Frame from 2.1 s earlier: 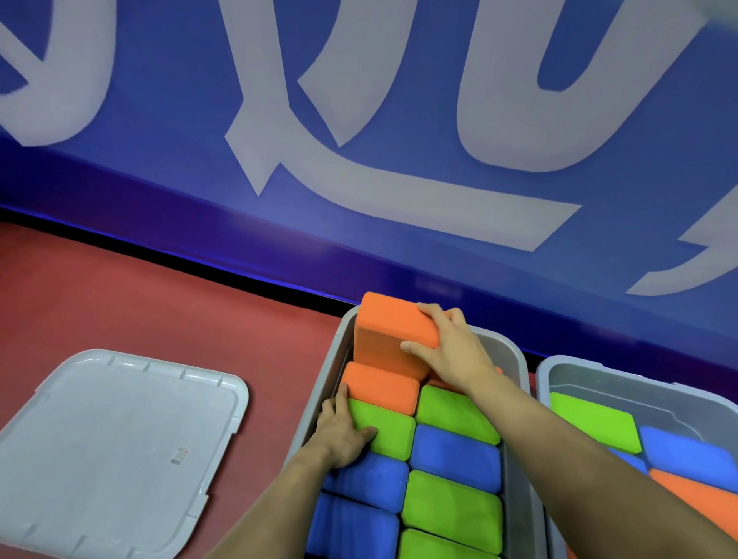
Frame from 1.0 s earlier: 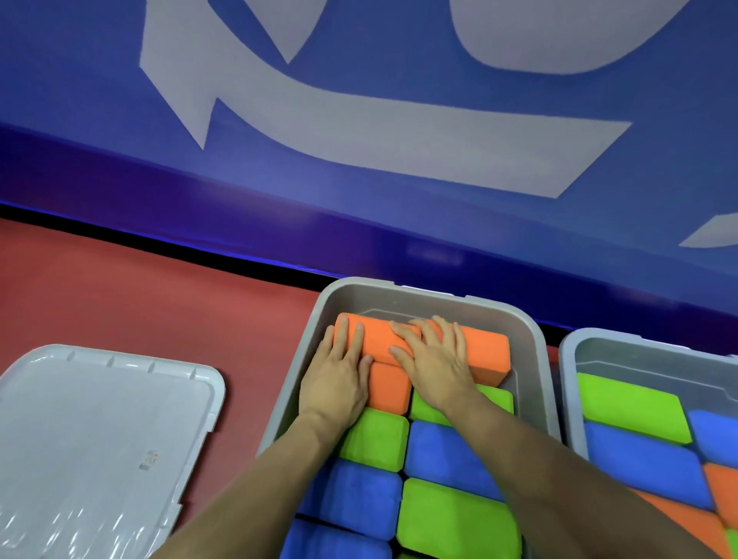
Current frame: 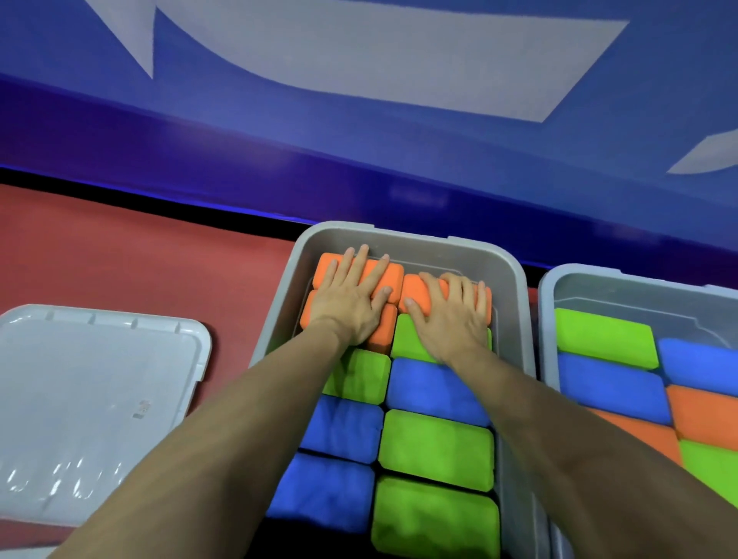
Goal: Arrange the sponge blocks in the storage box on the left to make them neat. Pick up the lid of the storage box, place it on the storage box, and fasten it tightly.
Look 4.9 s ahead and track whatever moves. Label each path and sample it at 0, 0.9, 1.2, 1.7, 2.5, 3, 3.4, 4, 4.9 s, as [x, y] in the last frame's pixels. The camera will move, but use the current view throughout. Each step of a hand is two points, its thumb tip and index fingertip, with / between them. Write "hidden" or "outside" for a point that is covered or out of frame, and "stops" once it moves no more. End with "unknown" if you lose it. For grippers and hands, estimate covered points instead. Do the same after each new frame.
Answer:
white plastic box lid: [83, 413] [83, 413] [83, 413] [83, 413] [83, 413] [67, 412] [80, 422] [52, 324] hidden
left hand: [384, 286]/[381, 253] [376, 339]/[364, 296] [375, 366]/[360, 321] [361, 367]/[331, 327] [131, 541]/[120, 526] [187, 517]/[164, 511] [179, 521]/[171, 529] outside unknown
right hand: [411, 298]/[426, 274] [402, 401]/[424, 358] [402, 426]/[417, 399] [423, 396]/[428, 351] outside/[241, 495] outside/[250, 497] outside/[245, 493] outside/[231, 499] unknown

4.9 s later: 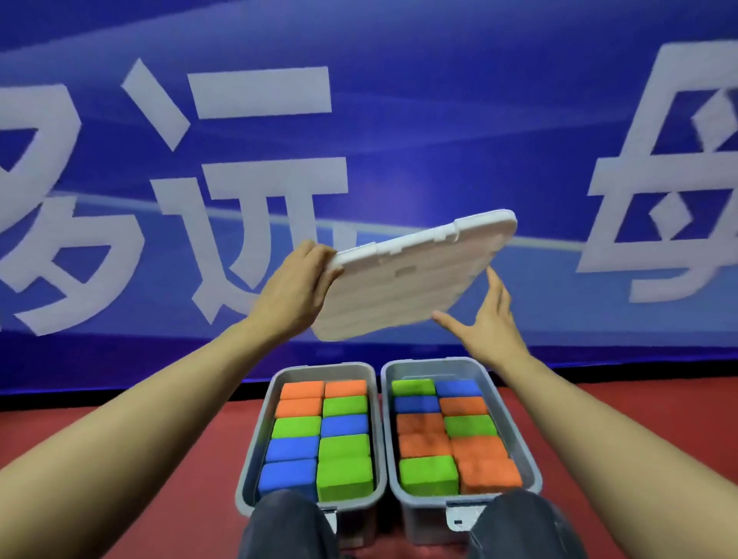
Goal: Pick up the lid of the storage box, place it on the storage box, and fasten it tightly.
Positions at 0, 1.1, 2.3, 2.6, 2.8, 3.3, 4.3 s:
white plastic box lid: [409, 279] [461, 353] [453, 437] [450, 430] [448, 425] stops
left hand: [339, 266]/[334, 264] [393, 256]/[396, 264] [408, 451]/[385, 434] [414, 444]/[391, 430] [412, 451]/[401, 445] [415, 460]/[404, 446] [412, 473]/[413, 451]
right hand: [434, 314]/[489, 268] [529, 359]/[541, 370] [490, 457]/[527, 445] [501, 449]/[520, 434] [499, 433]/[514, 422] [489, 451]/[493, 436] [468, 503]/[471, 488]

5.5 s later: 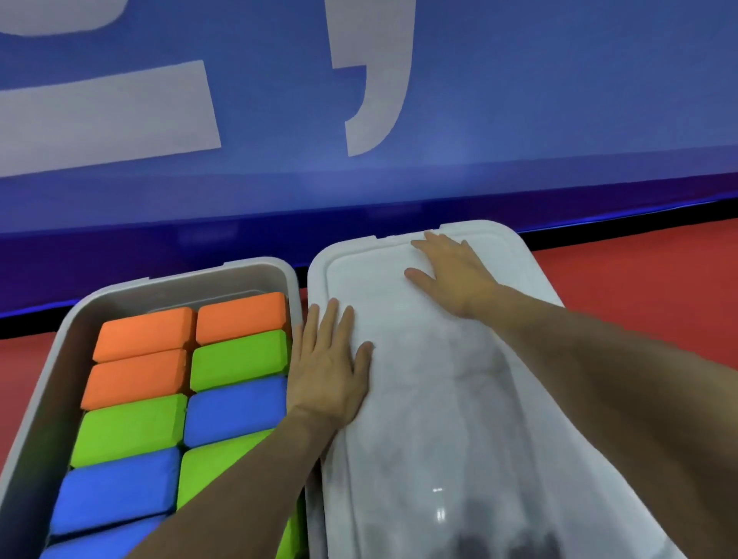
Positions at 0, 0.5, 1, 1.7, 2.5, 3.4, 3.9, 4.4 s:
white plastic box lid: [461, 415] [452, 389] [449, 379] [473, 398] stops
right hand: [411, 266]/[417, 239] [373, 244]/[394, 226] [371, 245]/[393, 227] [367, 270]/[391, 241] unknown

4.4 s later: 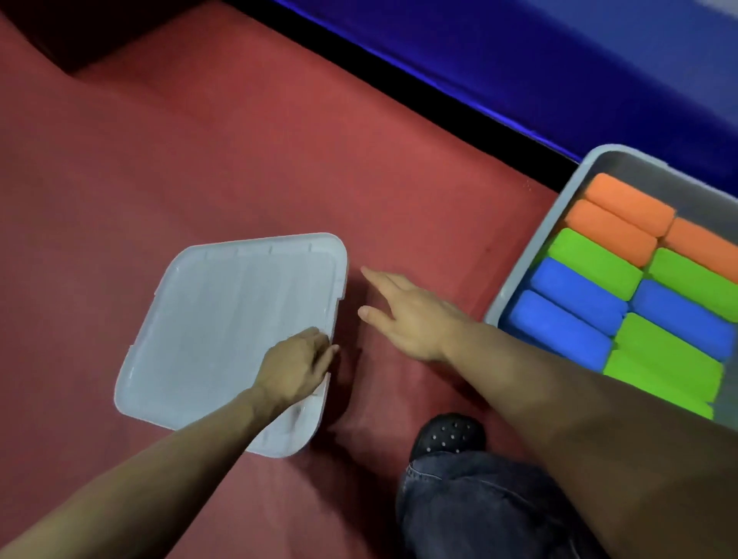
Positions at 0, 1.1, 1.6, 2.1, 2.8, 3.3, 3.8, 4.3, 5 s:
white plastic box lid: [234, 338] hidden outside [729, 330] [726, 337] [701, 328] [698, 328] [701, 328] [688, 322]
left hand: [334, 343]/[317, 362] outside [560, 321]/[534, 321] [520, 346]/[493, 342] [593, 465]/[598, 366] [553, 451]/[575, 374] [558, 454]/[560, 390] [601, 439]/[584, 387] [641, 377]/[624, 322]
right hand: [361, 307]/[365, 264] outside outside outside [713, 461]/outside [652, 463]/[687, 409] [655, 463]/[685, 408] [643, 467]/[682, 410] [681, 389]/[712, 405]

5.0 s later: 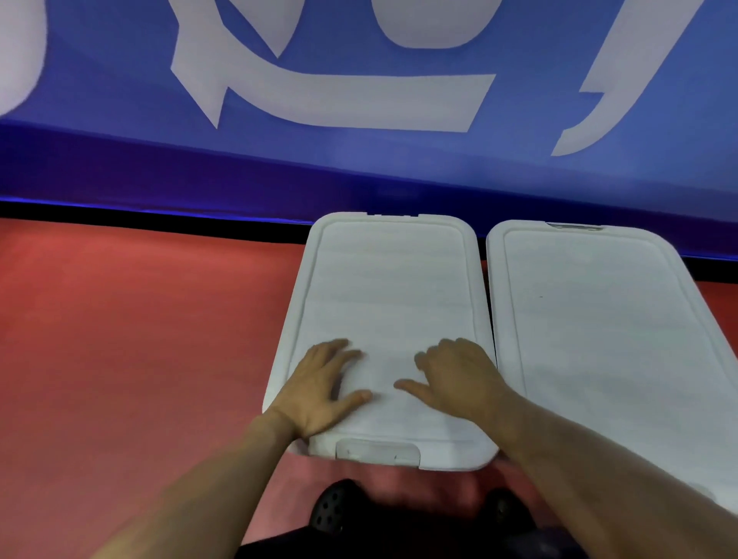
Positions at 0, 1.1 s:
white plastic box lid: [387, 332] [400, 316]
left hand: [370, 394]/[360, 351] [370, 258]/[355, 232]
right hand: [401, 385]/[437, 379] [380, 220]/[401, 210]

